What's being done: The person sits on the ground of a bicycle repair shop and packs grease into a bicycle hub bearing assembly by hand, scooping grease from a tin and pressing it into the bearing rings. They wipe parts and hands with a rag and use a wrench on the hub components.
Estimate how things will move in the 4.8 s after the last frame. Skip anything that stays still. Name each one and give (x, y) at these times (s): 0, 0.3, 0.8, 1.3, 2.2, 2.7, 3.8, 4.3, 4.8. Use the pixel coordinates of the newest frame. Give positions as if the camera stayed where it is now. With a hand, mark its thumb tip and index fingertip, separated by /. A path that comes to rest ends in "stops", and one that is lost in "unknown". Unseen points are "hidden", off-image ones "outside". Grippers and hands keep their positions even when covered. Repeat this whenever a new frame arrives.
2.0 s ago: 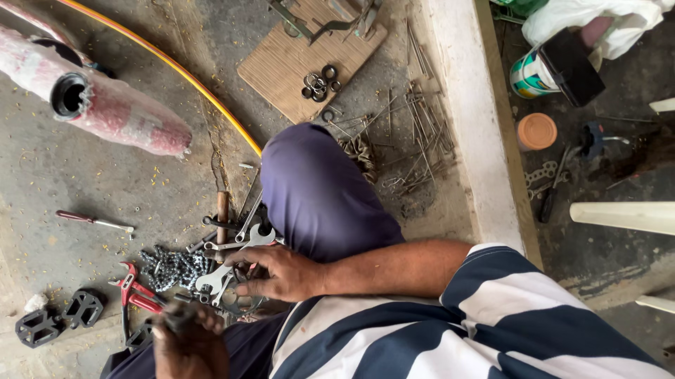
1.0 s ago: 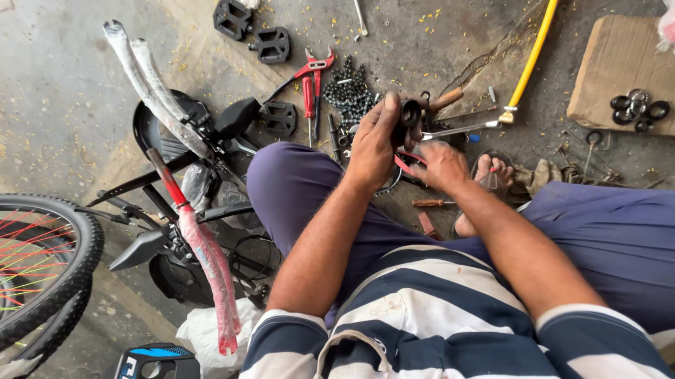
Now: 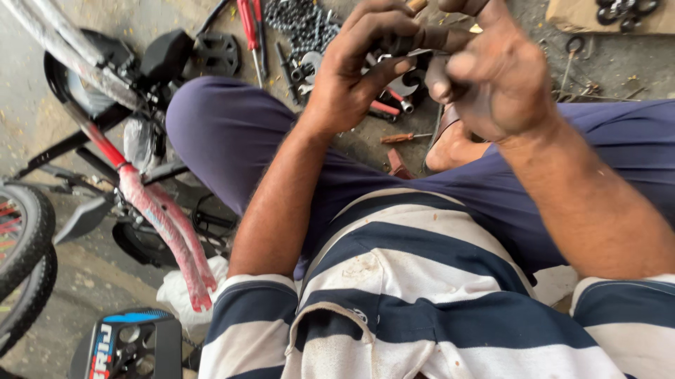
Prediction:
black bearing cup ring: (399, 44) (401, 34) (435, 45) (412, 40) (331, 24) (323, 28) (383, 42) (381, 57) (307, 53)
left hand: (407, 65)/(407, 28) (397, 46)/(409, 21) (415, 80)/(427, 45) (419, 61)/(423, 20) (341, 27)/(330, 31) (347, 20)/(325, 47) (371, 34)/(391, 37) (400, 73)/(401, 35) (292, 38)/(314, 38)
right hand: (429, 81)/(453, 20) (422, 88)/(439, 44) (461, 61)/(465, 17) (407, 99)/(418, 52) (407, 85)/(428, 63) (422, 48)/(427, 32) (404, 82)/(413, 40) (421, 94)/(430, 31) (672, 141)/outside

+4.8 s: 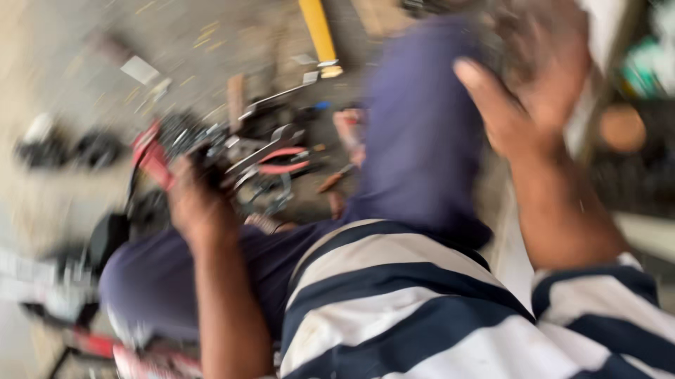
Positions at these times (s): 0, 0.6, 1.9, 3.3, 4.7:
dirty khaki rag: hidden (415, 100) outside (296, 159) (288, 136)
black bearing cup ring: (206, 166) (185, 199) (219, 165) (238, 152) (238, 154)
left hand: (186, 164)/(205, 153) (194, 208)/(168, 190) (218, 167)/(212, 142) (231, 146)/(254, 142) (234, 146)/(246, 143)
right hand: (459, 80)/(507, 29) (412, 112)/(425, 109) outside (309, 123)/(301, 109) (284, 148)/(280, 140)

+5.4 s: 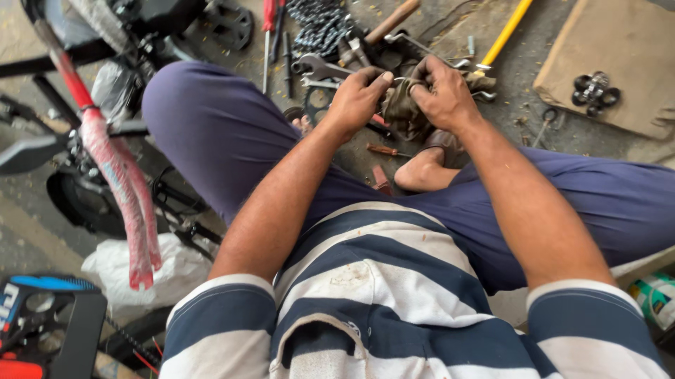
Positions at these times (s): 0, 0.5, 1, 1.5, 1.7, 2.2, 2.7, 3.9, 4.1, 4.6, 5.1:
dirty khaki rag: (406, 105) (427, 92) (440, 94) (435, 96) (437, 93) (438, 91) (427, 102) (424, 101) (431, 92) (417, 99) (415, 94)
black bearing cup ring: (388, 80) (389, 95) (399, 92) (393, 69) (386, 77) (395, 81) (405, 85) (410, 92) (408, 61) (343, 47) hidden
left hand: (389, 77)/(392, 81) (392, 71)/(397, 91) (402, 84)/(398, 87) (400, 84)/(401, 51) (383, 56)/(395, 75) (391, 72)/(389, 106) (409, 86)/(415, 68) (415, 95)/(408, 83) (425, 59)/(420, 37) (355, 53)/(350, 41) (423, 63)/(424, 61)
right hand: (415, 85)/(422, 76) (419, 103)/(431, 92) (410, 116)/(415, 88) (454, 106)/(462, 67) (443, 109)/(461, 67) (403, 123)/(395, 96) (432, 110)/(441, 72) (417, 117)/(426, 97) (452, 90)/(459, 66) (427, 97)/(434, 84) (431, 86)/(441, 71)

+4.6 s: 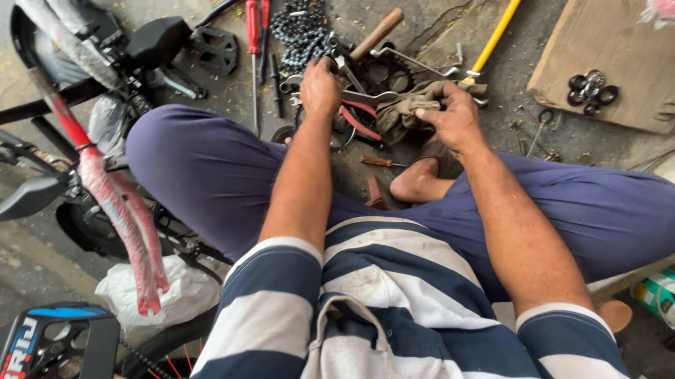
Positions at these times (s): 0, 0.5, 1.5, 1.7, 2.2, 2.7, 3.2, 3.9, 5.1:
dirty khaki rag: (407, 114) (404, 109) (416, 108) (414, 109) (415, 107) (438, 97) (425, 123) (428, 105) (459, 115)
black bearing cup ring: hidden (387, 82) (380, 81) (390, 86) (400, 90) (389, 70) (392, 83) (382, 80) (328, 43)
left hand: (342, 71)/(336, 59) (409, 80)/(410, 77) (373, 65)/(393, 62) (389, 79)/(396, 58) (398, 82)/(407, 71) (386, 66)/(388, 68) (404, 91)/(416, 69) (376, 54)/(393, 85) (349, 45)/(326, 35)
right hand: (416, 111)/(422, 97) (419, 101)/(429, 85) (411, 107)/(415, 83) (415, 108)/(416, 84) (424, 104)/(413, 87) (408, 116)/(397, 82) (443, 85)/(434, 97) (428, 109)/(426, 86) (477, 100)/(481, 91)

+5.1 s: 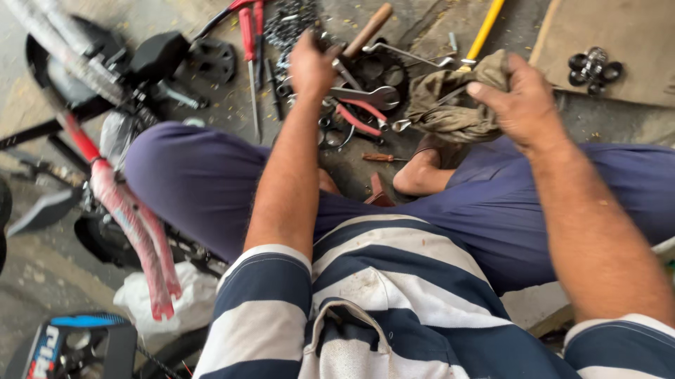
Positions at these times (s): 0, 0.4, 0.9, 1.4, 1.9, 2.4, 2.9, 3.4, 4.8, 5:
dirty khaki rag: (456, 101) (432, 95) (436, 82) (448, 70) (443, 68) (426, 86) (449, 87) (430, 89) (445, 106) (440, 100)
black bearing cup ring: hidden hidden hidden hidden (413, 34) (404, 67) (414, 51) (405, 62) (413, 66) (402, 71)
left hand: (342, 44)/(319, 36) (330, 42)/(314, 34) (408, 40)/(397, 45) (400, 15)/(394, 14) (403, 17)/(405, 21) (406, 51)/(412, 74) (406, 49)/(420, 42) (395, 43)/(412, 50) (423, 89)/(420, 46) (410, 87)/(404, 41)
right hand: (472, 84)/(476, 75) (444, 72)/(449, 71) (451, 63)/(457, 59) (477, 52)/(471, 48) (466, 37)/(466, 21) (429, 104)/(426, 92) (463, 79)/(462, 50) (441, 92)/(438, 76) (464, 93)/(470, 55) (457, 90)/(470, 53)

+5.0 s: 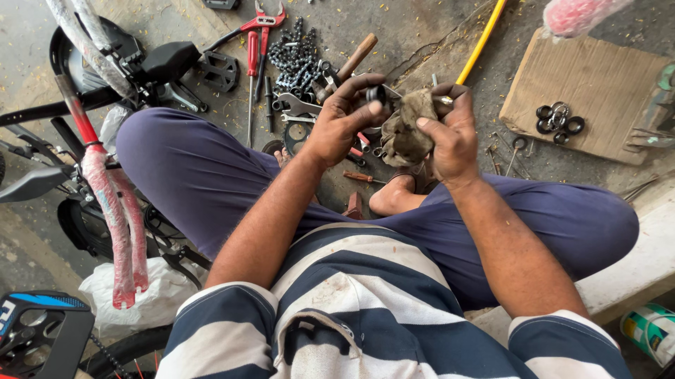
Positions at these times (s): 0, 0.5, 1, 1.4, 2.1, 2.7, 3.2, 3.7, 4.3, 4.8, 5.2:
dirty khaki rag: (409, 128) (401, 118) (394, 134) (405, 128) (398, 151) (384, 119) (406, 113) (438, 109) stops
black bearing cup ring: (376, 98) (371, 107) (381, 118) (370, 106) (387, 112) (373, 105) (360, 67) (281, 79) (274, 73) stops
left hand: (381, 113)/(380, 74) (367, 93)/(379, 119) (383, 111)/(384, 111) (358, 92)/(381, 98) (399, 129)/(400, 102) (374, 94)/(385, 104) (377, 78)/(375, 57) (294, 78)/(284, 77) (351, 82)/(321, 59) (369, 108)/(349, 70) (339, 109)/(346, 97)
right hand: (424, 121)/(436, 91) (389, 142)/(382, 121) (398, 142)/(393, 103) (412, 117)/(421, 105) (407, 145)/(393, 113) (399, 127)/(383, 109) (423, 106)/(419, 85) (465, 86)/(477, 67) (477, 82)/(496, 56) (473, 79)/(494, 53) (471, 81)/(491, 53)

